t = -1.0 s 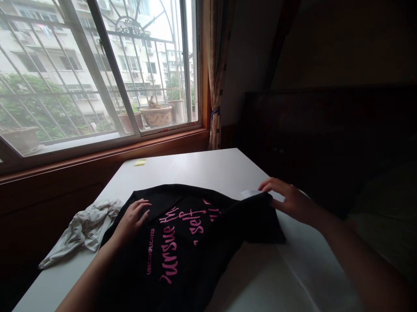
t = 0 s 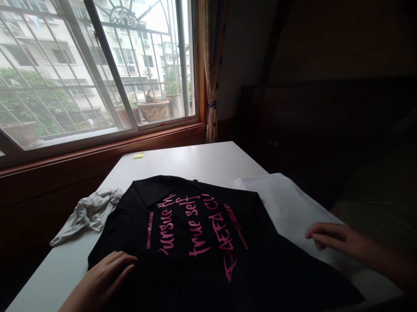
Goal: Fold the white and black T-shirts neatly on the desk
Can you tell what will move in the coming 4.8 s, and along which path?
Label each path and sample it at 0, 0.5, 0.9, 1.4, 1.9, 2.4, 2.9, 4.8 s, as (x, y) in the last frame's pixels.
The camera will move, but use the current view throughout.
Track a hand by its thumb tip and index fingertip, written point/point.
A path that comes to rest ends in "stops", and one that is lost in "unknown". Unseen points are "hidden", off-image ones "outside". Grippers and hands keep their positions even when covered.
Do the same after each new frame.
black T-shirt with pink lettering: (202, 247) (203, 238) (199, 231) (199, 227) (198, 222) (197, 219) (197, 222) (201, 233)
left hand: (131, 272)/(140, 263) (149, 215)/(149, 206) (148, 218)/(149, 207) (142, 195)/(142, 190) (139, 181)/(136, 178) (139, 180)/(138, 178) (156, 186)/(154, 179) (135, 221)/(139, 214)
right hand: (311, 236)/(307, 242) (250, 215)/(240, 211) (250, 174)/(247, 175) (244, 168)/(243, 169) (239, 166)/(240, 162) (236, 160)/(237, 155) unknown

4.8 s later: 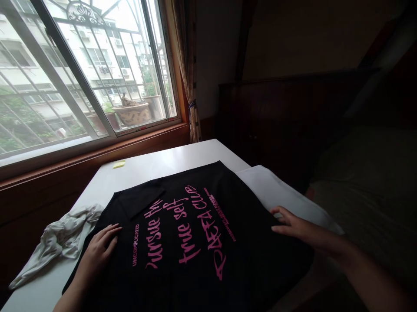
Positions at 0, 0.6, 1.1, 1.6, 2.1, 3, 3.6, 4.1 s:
left hand: (117, 239)/(122, 229) (125, 238)/(129, 225) (174, 215)/(173, 201) (174, 215)/(173, 201) (173, 216)/(173, 202) (161, 212)/(162, 200) (194, 238)/(200, 217) (185, 208)/(185, 195)
right hand: (273, 224)/(266, 212) (288, 218)/(282, 208) (186, 211)/(184, 198) (215, 184)/(216, 177) (224, 181)/(224, 174) stops

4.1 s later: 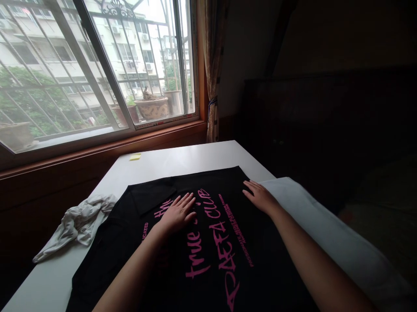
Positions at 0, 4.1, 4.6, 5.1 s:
left hand: (196, 215)/(198, 199) (116, 224)/(119, 224) (123, 223)/(124, 216) (118, 220)/(117, 221)
right hand: (244, 190)/(243, 183) (263, 181)/(263, 180) (256, 187)/(257, 182) (255, 183)/(255, 178)

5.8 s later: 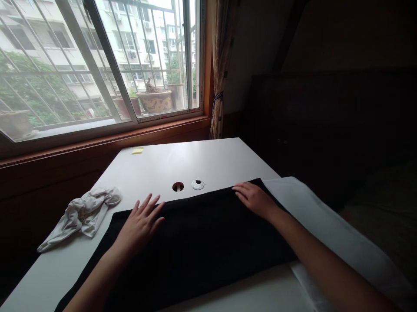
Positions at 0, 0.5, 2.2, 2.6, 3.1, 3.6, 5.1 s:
black T-shirt with pink lettering: (195, 244) (195, 244) (205, 271) (206, 271) (204, 269) stops
left hand: (160, 219)/(164, 203) (145, 215)/(146, 202) unknown
right hand: (240, 194)/(233, 189) (247, 191)/(242, 184) (292, 227)/(291, 223) (258, 202)/(254, 196) (259, 194)/(258, 196) (257, 192)/(257, 191) (280, 227)/(277, 212)

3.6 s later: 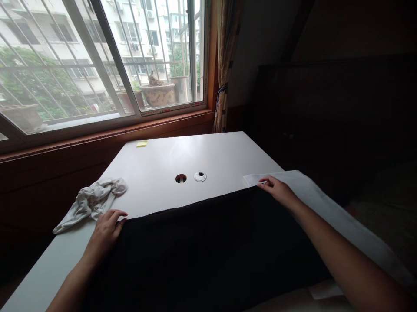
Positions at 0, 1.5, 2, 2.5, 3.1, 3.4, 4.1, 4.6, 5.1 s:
black T-shirt with pink lettering: (205, 256) (203, 254) (202, 254) (206, 248) (173, 256) (162, 268) (171, 258) (198, 245) (199, 246)
left hand: (126, 219)/(127, 217) (115, 235)/(117, 218) (97, 247)/(95, 228) (115, 237)/(114, 217) (106, 238)/(113, 227) (103, 240)/(112, 228) (113, 242)/(118, 226) (150, 236)/(157, 227) (195, 208)/(198, 193)
right hand: (258, 184)/(259, 183) (280, 217)/(278, 203) (291, 225)/(293, 224) (316, 211)/(315, 215) (205, 209)/(204, 203) (134, 287)/(128, 268) (216, 217)/(213, 197) (211, 239)/(202, 219) (211, 272)/(199, 243)

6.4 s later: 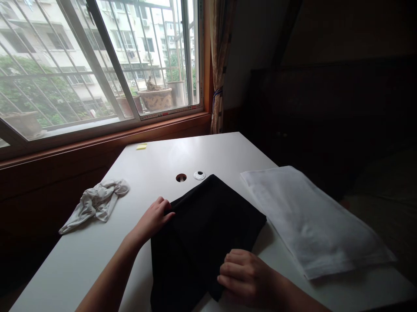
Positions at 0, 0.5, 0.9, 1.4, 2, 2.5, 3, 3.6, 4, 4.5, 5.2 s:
black T-shirt with pink lettering: (201, 238) (202, 239) (201, 236) (190, 239) (188, 245) (188, 243) (189, 246) (190, 246) (187, 251) (190, 249) (189, 244)
left hand: (174, 212)/(171, 212) (174, 213)/(169, 214) (174, 201)/(171, 195) (144, 206)/(145, 196) (185, 214)/(192, 201) (191, 200)/(193, 186) (150, 205)/(154, 199) (143, 219)/(142, 222) (141, 224)/(137, 228) (141, 224)/(147, 215) (176, 238)/(180, 216)
right hand: (223, 287)/(220, 285) (228, 291)/(221, 287) (229, 279)/(220, 273) outside (204, 243)/(194, 222) (210, 258)/(197, 231) (217, 267)/(204, 242) (175, 307)/(180, 311) outside outside (208, 270)/(198, 240)

